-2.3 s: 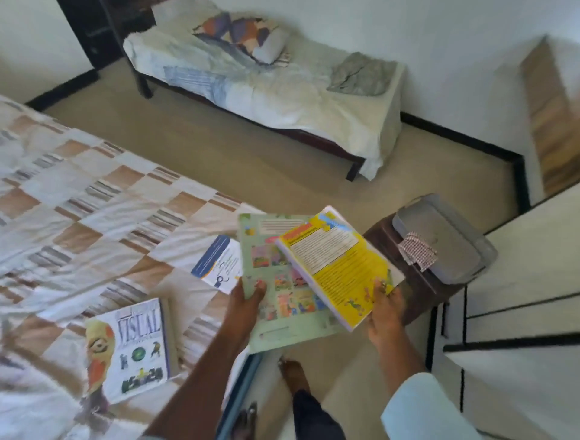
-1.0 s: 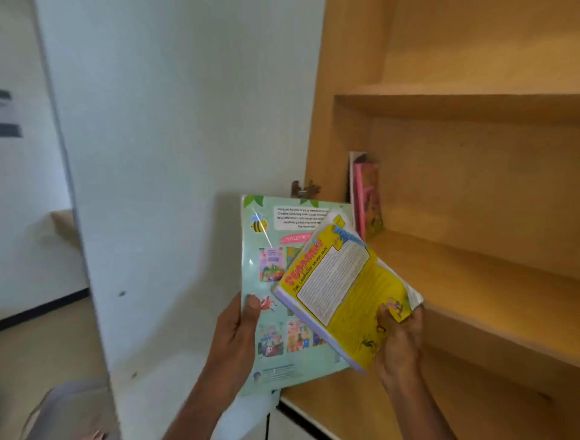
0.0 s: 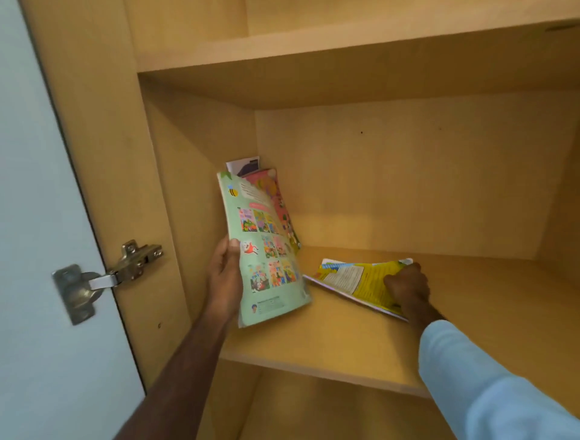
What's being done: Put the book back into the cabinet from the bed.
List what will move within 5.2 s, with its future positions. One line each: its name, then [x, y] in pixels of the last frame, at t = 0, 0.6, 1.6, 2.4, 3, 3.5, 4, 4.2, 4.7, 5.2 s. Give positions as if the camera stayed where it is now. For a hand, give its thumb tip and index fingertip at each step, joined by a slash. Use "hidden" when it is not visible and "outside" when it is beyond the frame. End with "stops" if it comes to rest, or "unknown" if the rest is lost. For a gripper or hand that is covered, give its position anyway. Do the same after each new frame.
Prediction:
green nursery rhymes book: [265, 249] [316, 201] [271, 214] [282, 217] [269, 181] stops
yellow paperback book: [362, 285] [358, 270] [358, 270] [358, 270] [369, 280] [329, 232] [299, 219] [291, 221] [285, 226] [279, 229]
left hand: [238, 241]/[251, 241] [319, 227]/[324, 216] [257, 230]/[259, 227] [294, 254]/[278, 263] [330, 286]/[304, 288] [283, 221]/[280, 212] [271, 209]/[253, 206] [271, 235]/[264, 242] [274, 241]/[268, 248] [261, 230]/[230, 214]
right hand: [388, 278]/[411, 272] [333, 197]/[324, 198] [280, 219]/[286, 209] [311, 254]/[314, 247] [336, 258]/[336, 260] [313, 206]/[314, 201] [294, 214]/[294, 211] [286, 214]/[288, 212] [284, 229]/[285, 224] [276, 210]/[280, 195]

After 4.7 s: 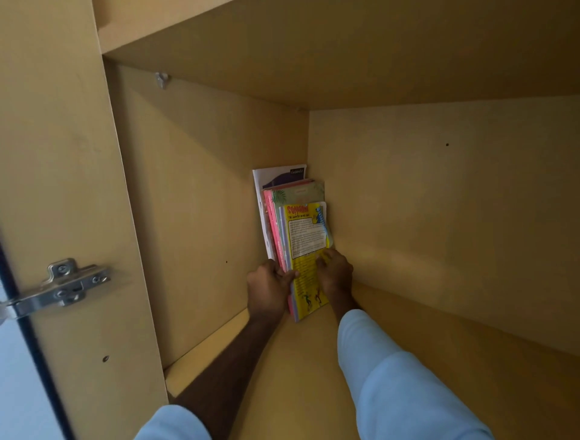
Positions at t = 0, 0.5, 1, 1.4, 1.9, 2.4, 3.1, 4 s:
left hand: [296, 272]/[285, 280] [271, 260]/[243, 232] [120, 315]/[89, 256] unknown
right hand: [319, 256]/[324, 250] [306, 235]/[317, 215] [121, 246]/[120, 189] unknown

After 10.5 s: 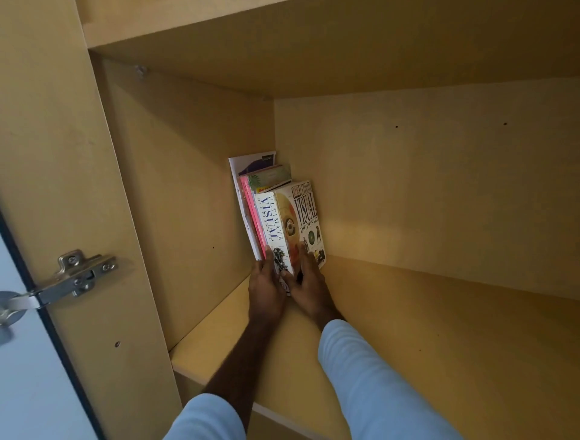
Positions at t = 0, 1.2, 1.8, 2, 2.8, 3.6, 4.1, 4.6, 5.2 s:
Ultimate Visual Dictionary book: [293, 231] [274, 224] stops
left hand: [278, 271]/[268, 247] outside unknown
right hand: [284, 272]/[301, 242] outside unknown

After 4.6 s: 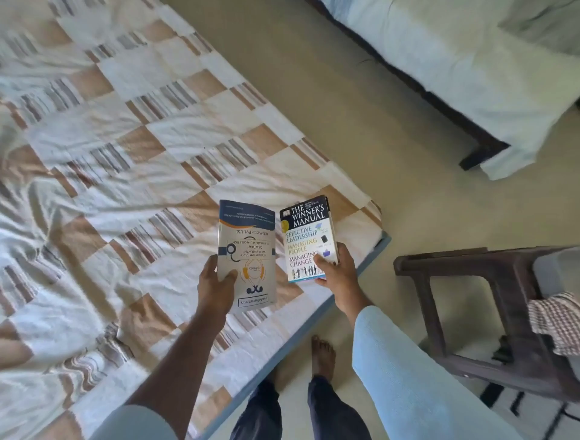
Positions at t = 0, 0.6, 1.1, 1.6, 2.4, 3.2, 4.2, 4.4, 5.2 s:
blue and white booklet: [247, 256] [557, 352] hidden hidden hidden hidden hidden hidden hidden
The Winner's Manual book: [309, 239] outside hidden hidden hidden hidden hidden hidden hidden
left hand: [232, 273]/[230, 256] [432, 333]/[463, 306] unknown
right hand: [315, 258]/[323, 250] outside unknown

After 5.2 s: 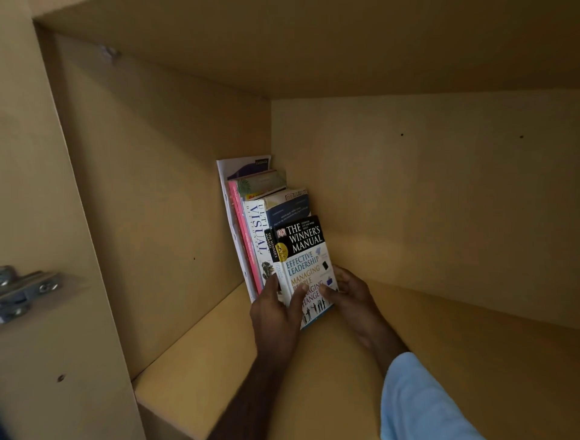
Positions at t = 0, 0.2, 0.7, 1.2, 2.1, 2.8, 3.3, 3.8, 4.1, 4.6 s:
The Winner's Manual book: [302, 270] [298, 264] [296, 263] [299, 270] [301, 266] [295, 250] [295, 250] [295, 250] [295, 250] hidden
left hand: [304, 283]/[292, 275] [301, 284]/[275, 266] [295, 277]/[274, 257] [294, 282]/[277, 263] [285, 296]/[280, 261] [338, 272]/[327, 227] [390, 257]/[386, 200] [363, 312]/[358, 243] outside/[495, 381] unknown
right hand: [322, 288]/[321, 270] [311, 281]/[314, 264] [312, 274]/[313, 254] [301, 286]/[312, 261] [292, 315]/[308, 264] [372, 256]/[382, 229] [401, 233]/[408, 193] [388, 308]/[390, 251] outside/[561, 385] unknown

